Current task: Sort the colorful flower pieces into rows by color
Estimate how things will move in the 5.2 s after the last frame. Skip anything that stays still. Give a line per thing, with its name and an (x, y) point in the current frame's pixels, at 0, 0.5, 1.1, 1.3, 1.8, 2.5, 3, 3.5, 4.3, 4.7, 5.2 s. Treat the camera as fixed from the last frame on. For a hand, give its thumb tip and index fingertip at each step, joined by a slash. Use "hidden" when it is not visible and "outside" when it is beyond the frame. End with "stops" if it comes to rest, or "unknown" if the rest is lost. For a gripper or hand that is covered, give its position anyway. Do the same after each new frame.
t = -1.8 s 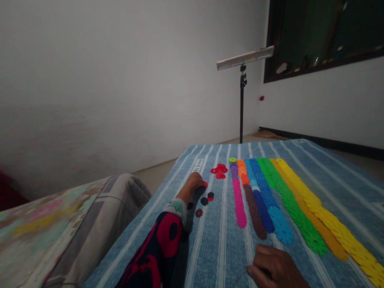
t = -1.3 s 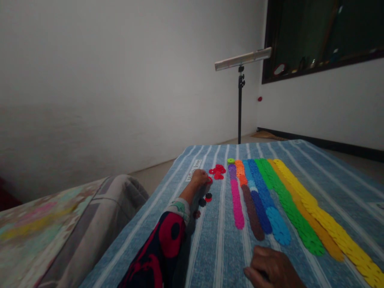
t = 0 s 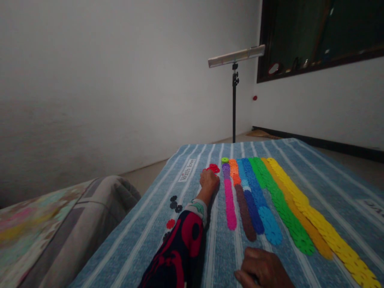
left hand: (214, 177)/(212, 174) (212, 177)/(211, 174) (212, 180)/(211, 176) (211, 181)/(211, 180) (209, 184)/(209, 179) (204, 177)/(203, 171) (202, 176)/(202, 172) (174, 206)/(175, 206) (177, 228)/(174, 227) (201, 207)/(200, 207) (195, 201)/(196, 202)
right hand: (241, 272)/(249, 285) (239, 272)/(249, 286) (240, 272)/(248, 285) (240, 270)/(250, 285) (241, 269)/(252, 286) (242, 270)/(251, 284) (242, 270)/(252, 285) (242, 272)/outside (243, 273)/outside (242, 271)/outside (242, 270)/outside

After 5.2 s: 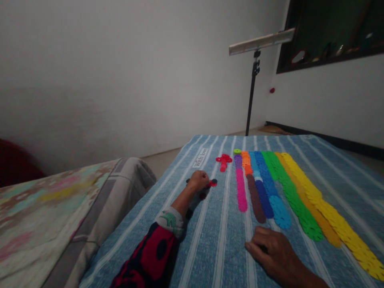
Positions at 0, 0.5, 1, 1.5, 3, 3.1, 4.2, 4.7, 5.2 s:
red flower piece: (214, 184) (214, 184) (214, 185) (216, 172) (223, 171) stops
left hand: (207, 183)/(208, 184) (212, 187)/(213, 186) (216, 186)/(212, 184) (217, 172)/(213, 172) (204, 199)/(202, 198) (205, 198)/(203, 196) (242, 210)/(244, 213) (182, 184)/(184, 182) (189, 189)/(194, 180)
right hand: (249, 241)/(259, 260) (249, 243)/(261, 261) (249, 244)/(262, 263) (248, 243)/(260, 260) (249, 242)/(262, 261) (249, 241)/(262, 260) (250, 246)/(265, 265) (250, 250)/(267, 270) (251, 253)/(266, 271)

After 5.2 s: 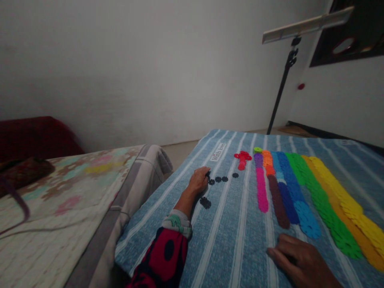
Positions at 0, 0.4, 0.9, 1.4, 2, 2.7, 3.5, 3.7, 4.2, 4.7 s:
left hand: (205, 179)/(210, 171) (206, 178)/(211, 177) (205, 181)/(209, 178) (205, 180)/(208, 181) (206, 182)/(206, 182) (205, 183)/(206, 183) (207, 179)/(208, 176) stops

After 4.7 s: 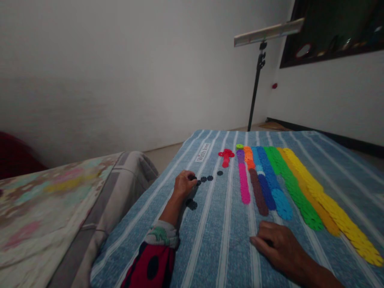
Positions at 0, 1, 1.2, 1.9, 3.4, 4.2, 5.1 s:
left hand: (194, 181)/(196, 178) (198, 185)/(199, 185) (199, 184)/(200, 185) (203, 183)/(204, 183) (211, 180)/(210, 179) (221, 176)/(220, 174) (191, 208)/(190, 202)

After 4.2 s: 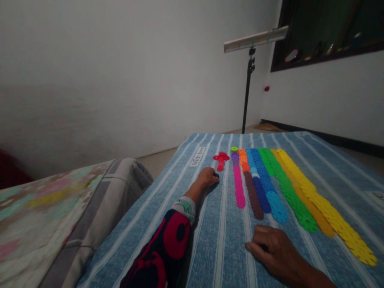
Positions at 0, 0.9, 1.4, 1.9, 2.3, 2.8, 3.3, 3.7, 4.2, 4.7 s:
bunch of black flower pieces: hidden (187, 211) (190, 206) (193, 208) (198, 200) (216, 171) stops
left hand: (216, 181)/(216, 179) (186, 216)/(185, 210) (187, 216)/(189, 214) (190, 216)/(194, 215) (196, 206)/(198, 204) (215, 174)/(215, 173) (217, 177)/(215, 171) (216, 176)/(216, 173) stops

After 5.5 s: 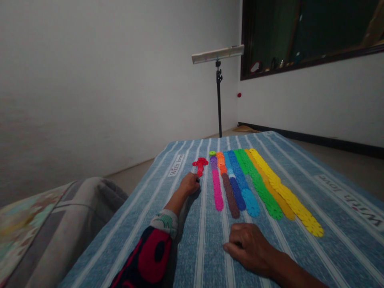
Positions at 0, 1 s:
left hand: (196, 185)/(199, 182) (191, 190)/(191, 185)

